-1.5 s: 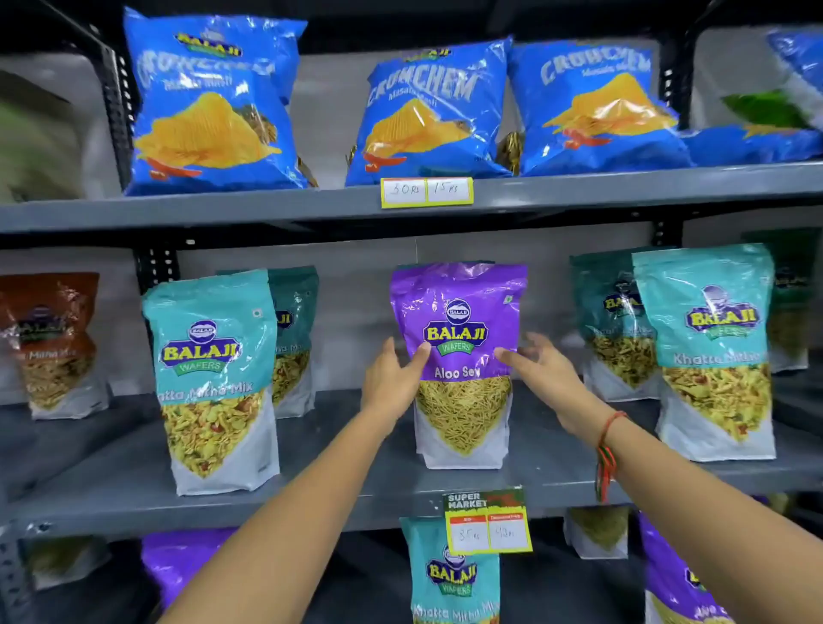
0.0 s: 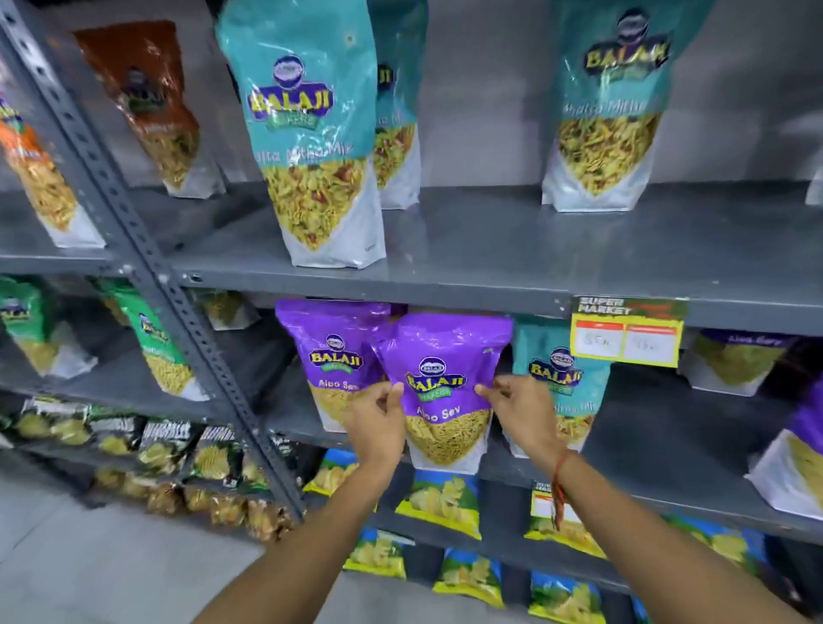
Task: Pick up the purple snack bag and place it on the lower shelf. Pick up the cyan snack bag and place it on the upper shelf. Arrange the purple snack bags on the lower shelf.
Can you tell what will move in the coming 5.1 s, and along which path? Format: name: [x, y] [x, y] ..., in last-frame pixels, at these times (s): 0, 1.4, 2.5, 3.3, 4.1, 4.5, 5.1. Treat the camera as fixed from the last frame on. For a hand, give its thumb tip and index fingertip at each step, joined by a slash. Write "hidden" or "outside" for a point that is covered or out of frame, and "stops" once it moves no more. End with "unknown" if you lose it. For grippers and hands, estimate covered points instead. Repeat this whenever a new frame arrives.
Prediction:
cyan Balaji Khatta Mitha snack bag: [563, 389] [568, 399] [637, 119] [601, 138] [639, 134] stops
left hand: [398, 381]/[402, 399] [523, 376]/[526, 403] [559, 59]/[559, 98] [563, 262]/[536, 229] [573, 248]/[525, 210] [424, 366]/[407, 357] [440, 440]/[423, 420]
right hand: [476, 386]/[496, 408] [600, 400]/[606, 420] [743, 76]/[733, 117] [618, 258]/[625, 204] [677, 206]/[751, 160] [512, 376]/[525, 354] [469, 446]/[481, 427]

